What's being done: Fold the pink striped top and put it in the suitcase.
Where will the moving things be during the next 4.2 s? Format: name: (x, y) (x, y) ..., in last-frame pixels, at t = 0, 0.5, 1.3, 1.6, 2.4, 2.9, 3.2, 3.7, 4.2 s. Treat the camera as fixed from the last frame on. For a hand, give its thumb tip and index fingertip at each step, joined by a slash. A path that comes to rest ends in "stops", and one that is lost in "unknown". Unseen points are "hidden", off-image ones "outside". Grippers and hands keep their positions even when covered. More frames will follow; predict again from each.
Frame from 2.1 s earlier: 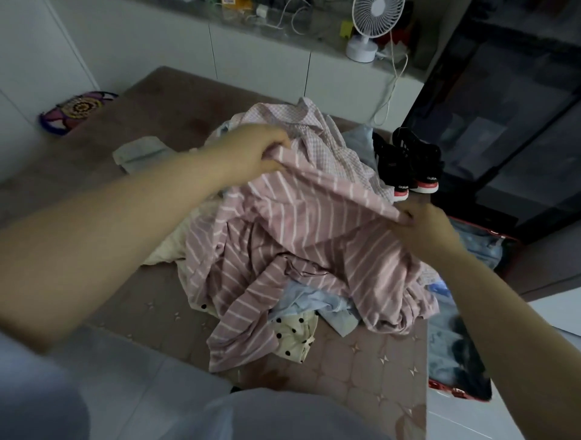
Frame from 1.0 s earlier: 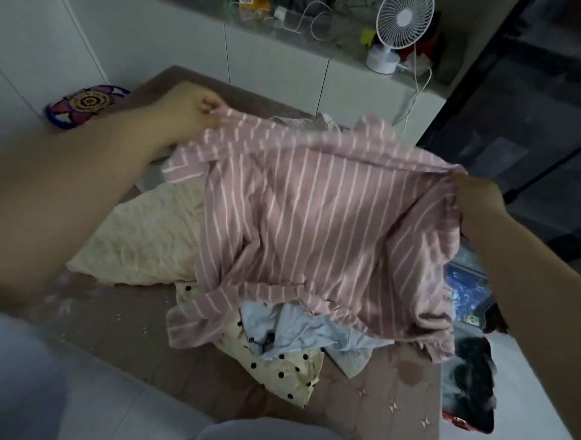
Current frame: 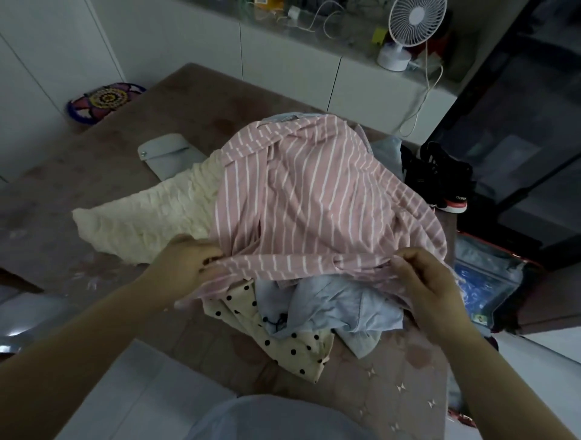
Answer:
pink striped top: (313, 213) (321, 205) (326, 226) (326, 224) (326, 211) (317, 224) (319, 215) (312, 218) (285, 205)
left hand: (220, 272)/(209, 275) (150, 166)/(167, 161) (189, 253)/(211, 220) (327, 333)/(360, 278) (309, 221)/(309, 224) (298, 290)/(303, 239) (380, 300)/(374, 240) (297, 146)/(295, 154) (200, 169)/(204, 170)
right hand: (387, 262)/(386, 267) (461, 294)/(453, 282) (404, 370)/(392, 346) (356, 331)/(358, 305) (369, 301)/(382, 276) (530, 251)/(514, 263) (422, 254)/(424, 260) (368, 237)/(378, 206) (384, 178)/(372, 185)

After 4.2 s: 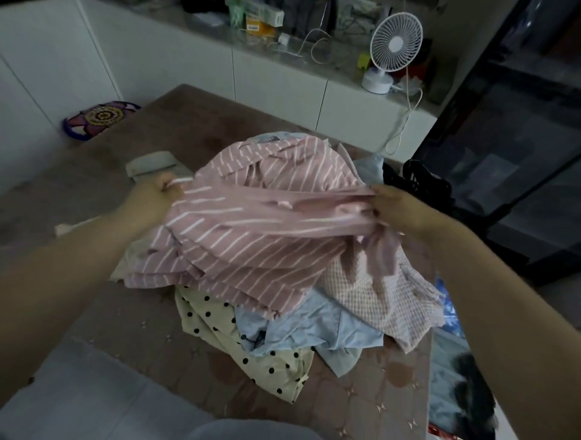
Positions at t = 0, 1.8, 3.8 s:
pink striped top: (263, 222) (330, 267) hidden
left hand: (181, 187)/(185, 188) (265, 213)/(284, 217) unknown
right hand: (358, 197)/(348, 203) (437, 257)/(426, 229) unknown

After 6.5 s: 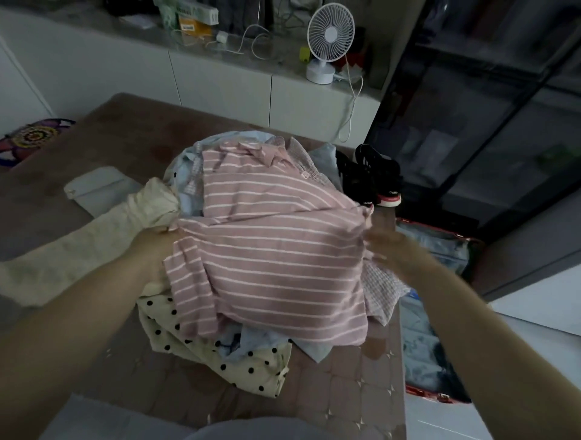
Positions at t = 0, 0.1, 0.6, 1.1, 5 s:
pink striped top: (277, 249) (275, 248) (278, 245) (280, 270) (277, 281)
left hand: (188, 229)/(189, 231) (184, 228)/(182, 230) (179, 233)/(188, 230) (164, 316)/(154, 311) unknown
right hand: (362, 253)/(362, 247) (355, 281)/(354, 275) (407, 273)/(408, 272) (374, 360)/(399, 326) (387, 235)/(391, 227)

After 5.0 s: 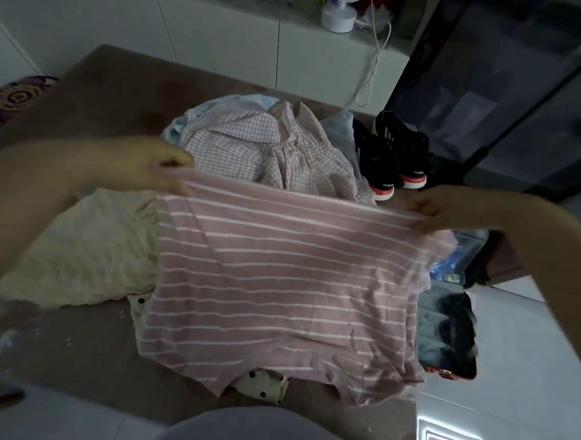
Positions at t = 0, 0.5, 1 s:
pink striped top: (281, 281) (296, 185) (295, 207)
right hand: (413, 233)/(419, 226) (430, 106)/(435, 81) (375, 249)/(370, 224)

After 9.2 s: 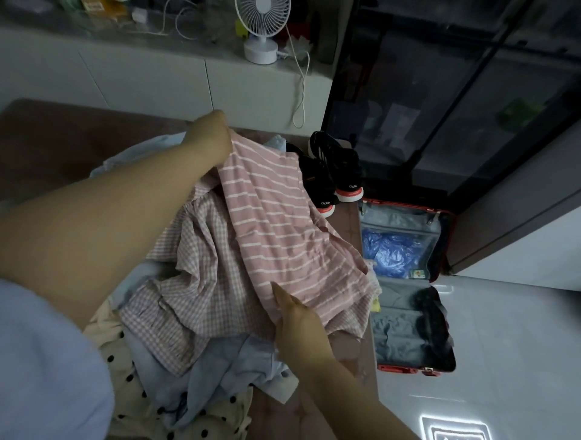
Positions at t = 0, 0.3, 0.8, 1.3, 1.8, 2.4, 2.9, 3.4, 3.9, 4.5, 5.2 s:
pink striped top: (286, 236) (240, 234) (226, 274) (232, 267) (235, 256) (239, 259) (256, 302) (263, 310) (260, 316) (265, 319) (276, 357)
left hand: (215, 129)/(216, 128) (150, 110)/(146, 117) (139, 170)/(139, 167) (157, 161)/(146, 150) (200, 150)/(197, 106) (184, 161)/(181, 118) (223, 348)/(247, 340) (248, 393)/(252, 348) (232, 342)/(207, 291) (211, 310)/(187, 286) (244, 378)/(233, 340)
right hand: (286, 313)/(272, 270) (257, 348)/(225, 310) (259, 264)/(270, 240) (278, 241)/(290, 235) (251, 185)/(233, 141) (284, 197)/(269, 170) (329, 302)/(306, 275) (336, 335)/(322, 301) (309, 336)/(303, 309) (297, 283)/(282, 258) (308, 346)/(302, 297)

